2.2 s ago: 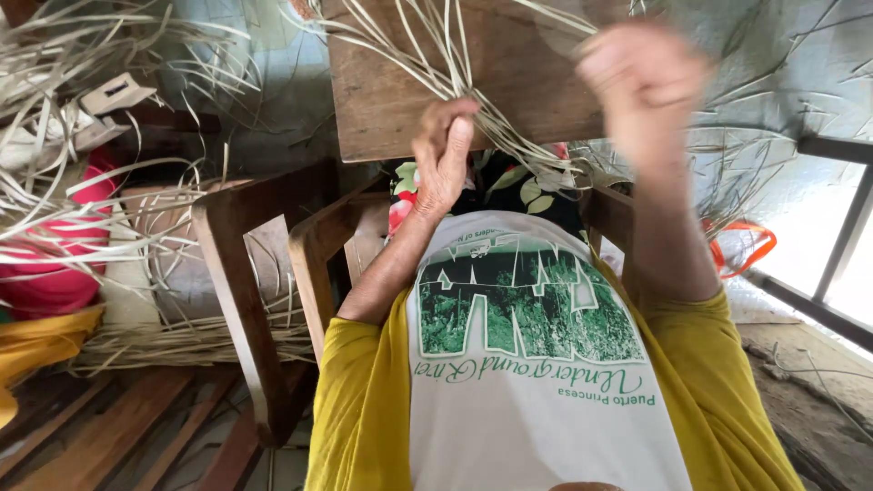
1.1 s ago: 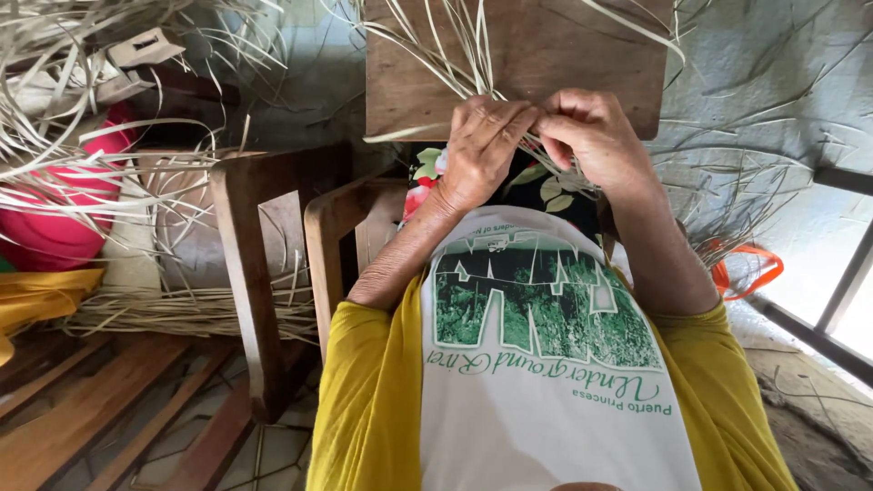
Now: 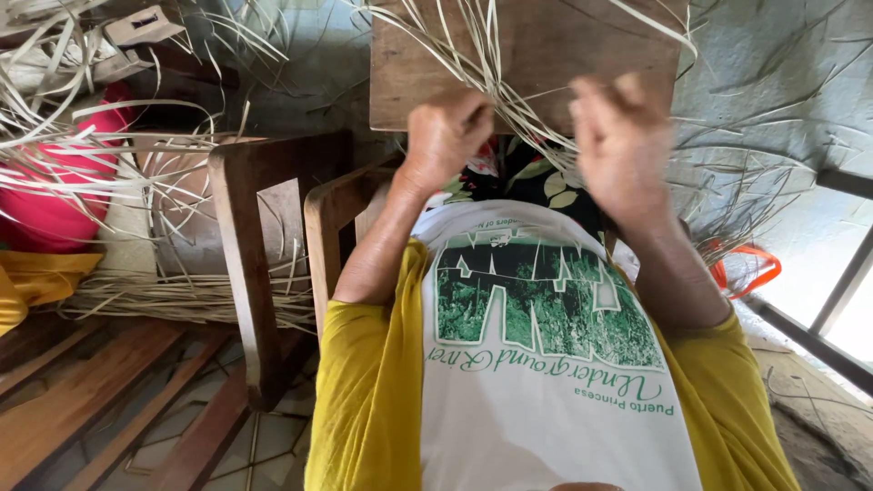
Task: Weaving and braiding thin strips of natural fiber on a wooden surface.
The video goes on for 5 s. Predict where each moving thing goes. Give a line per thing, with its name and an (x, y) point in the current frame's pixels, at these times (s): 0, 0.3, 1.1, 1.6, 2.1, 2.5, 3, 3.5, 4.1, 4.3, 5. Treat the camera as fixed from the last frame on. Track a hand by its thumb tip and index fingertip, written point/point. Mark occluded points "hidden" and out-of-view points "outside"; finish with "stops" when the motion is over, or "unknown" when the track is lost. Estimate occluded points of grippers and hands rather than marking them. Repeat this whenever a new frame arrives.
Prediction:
bundle of pale woven fiber strips: (496, 93) (501, 100) (492, 95) (499, 98) (484, 104) (486, 102) (506, 99) (502, 96) (497, 92) (496, 95) (471, 88)
left hand: (474, 102)/(490, 114) (507, 126)/(525, 129) (364, 84)/(366, 77) (499, 95)/(504, 104) (331, 25)/(348, 19) (287, 10)/(300, 45) (500, 103)/(503, 119) (482, 99)/(479, 111) (485, 90)/(484, 92) (483, 93)/(483, 96) (468, 97)/(469, 94)
right hand: (573, 100)/(575, 84) (549, 124)/(547, 137) (862, 158)/(837, 168) (526, 179)/(527, 191) (692, 268)/(678, 261) (678, 235)/(668, 222) (522, 95)/(530, 83) (599, 64)/(612, 62) (502, 120)/(498, 112) (498, 118)/(492, 115) (482, 87)/(476, 92)

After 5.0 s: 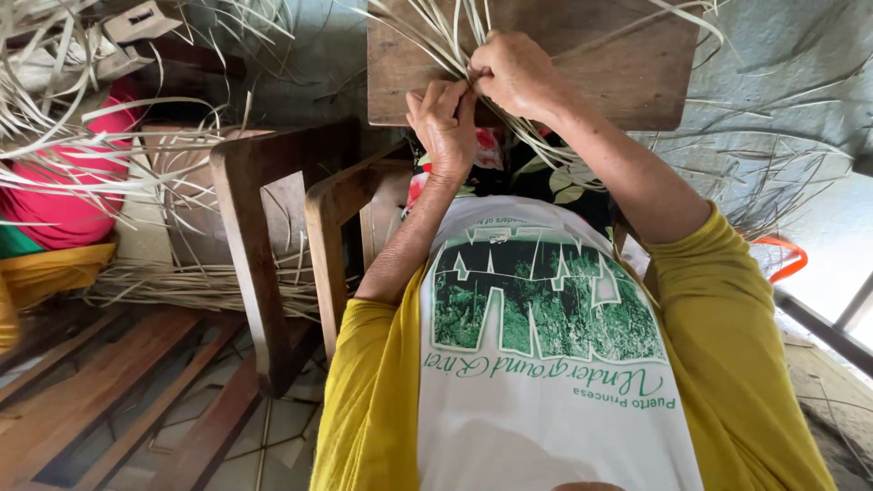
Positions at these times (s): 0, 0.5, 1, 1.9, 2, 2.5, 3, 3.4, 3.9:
bundle of pale woven fiber strips: (473, 79) (477, 82) (469, 78) (480, 85) (481, 86) (483, 85) (490, 88) stops
right hand: (485, 78)/(479, 83) (477, 71)/(476, 73) (467, 85)/(465, 80) (486, 102)/(486, 100) (489, 105)/(490, 105) (490, 103)/(492, 108) (514, 60)/(509, 62) (511, 102)/(503, 102) (502, 99)/(501, 105)

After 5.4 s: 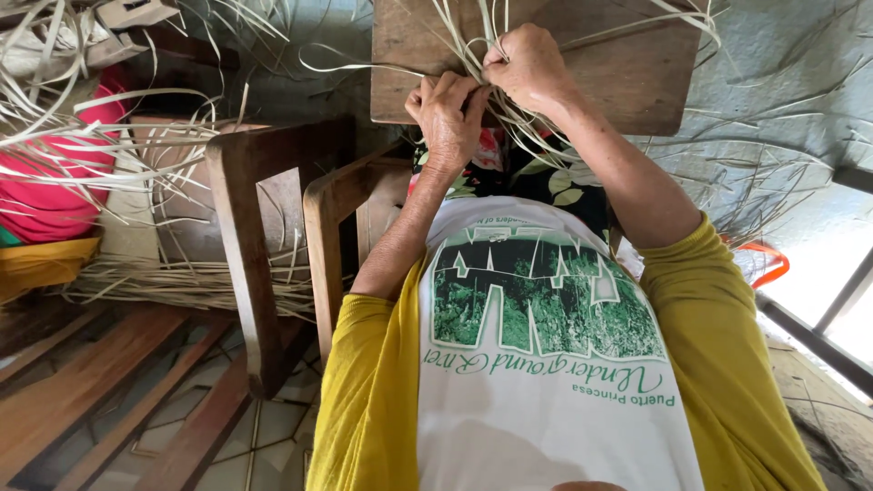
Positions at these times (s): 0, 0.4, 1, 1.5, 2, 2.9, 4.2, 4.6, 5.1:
right hand: (494, 71)/(488, 77) (488, 78)/(483, 75) (496, 103)/(492, 103) (503, 112)/(516, 98) (500, 97)/(504, 104) (505, 82)/(484, 69) (511, 100)/(516, 100) (507, 105)/(507, 108) (508, 80)/(492, 77)

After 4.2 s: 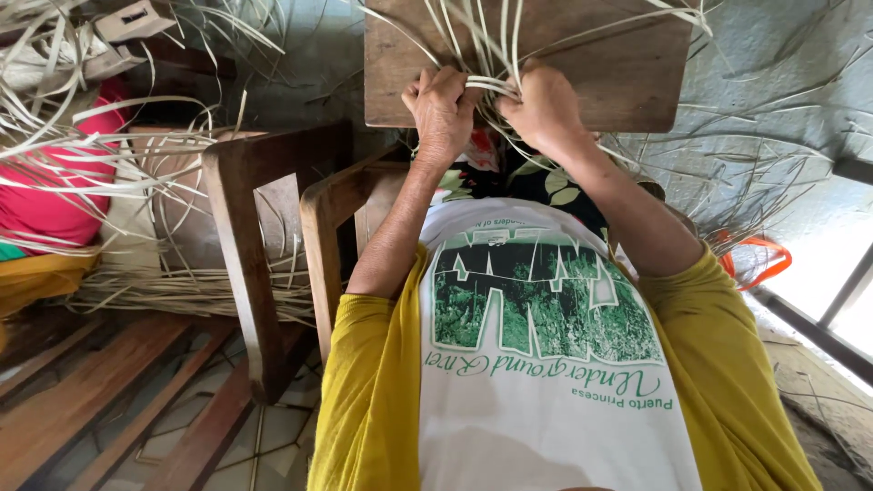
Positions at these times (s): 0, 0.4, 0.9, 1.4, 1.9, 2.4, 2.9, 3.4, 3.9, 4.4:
left hand: (482, 86)/(472, 90) (479, 90)/(471, 95) (491, 88)/(472, 92) (485, 84)/(478, 89) (472, 86)/(476, 87) (482, 86)/(479, 87) (476, 86)/(481, 86) (401, 2)/(406, 28) (346, 28)/(328, 24) (477, 84)/(469, 84)
right hand: (505, 100)/(510, 100) (501, 105)/(502, 108) (501, 80)/(485, 77) (495, 79)/(503, 66) (493, 111)/(496, 109) (613, 72)/(767, 6) (484, 127)/(489, 88) (497, 114)/(493, 109) (494, 107)/(493, 103) (492, 110)/(489, 97)

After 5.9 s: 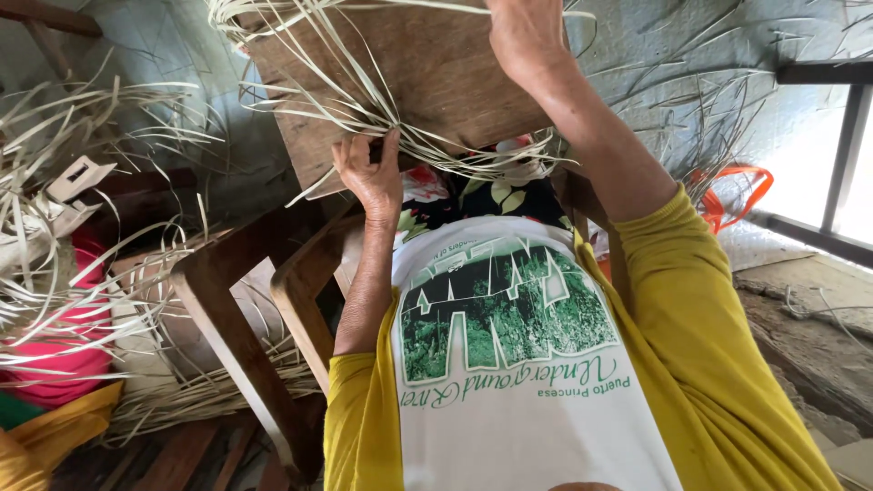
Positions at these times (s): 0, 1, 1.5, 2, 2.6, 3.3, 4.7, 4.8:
bundle of pale woven fiber strips: (396, 128) (395, 128) (388, 137) (376, 141) (385, 143) stops
left hand: (395, 128)/(381, 147) (401, 130)/(377, 139) (383, 159)/(417, 133) (302, 150)/(313, 142) (444, 150)/(459, 139) (224, 102)/(249, 141) (437, 147)/(432, 156) (438, 147)/(432, 158)

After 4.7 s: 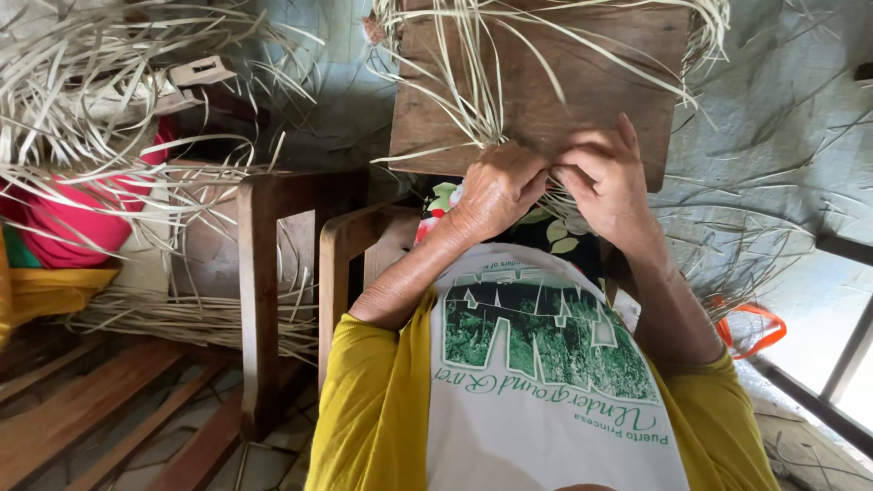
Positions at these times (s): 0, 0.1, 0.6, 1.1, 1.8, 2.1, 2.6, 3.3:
left hand: (549, 167)/(539, 173) (550, 167)/(538, 175) (453, 119)/(463, 127) (470, 161)/(492, 136) (509, 159)/(503, 161) (480, 164)/(475, 178) (461, 158)/(458, 169) (473, 175)/(471, 180)
right hand: (554, 163)/(560, 161) (553, 166)/(558, 164) (571, 176)/(575, 178) (538, 183)/(533, 182) (525, 150)/(526, 150) (567, 100)/(570, 110) (616, 86)/(634, 43) (514, 170)/(512, 128)

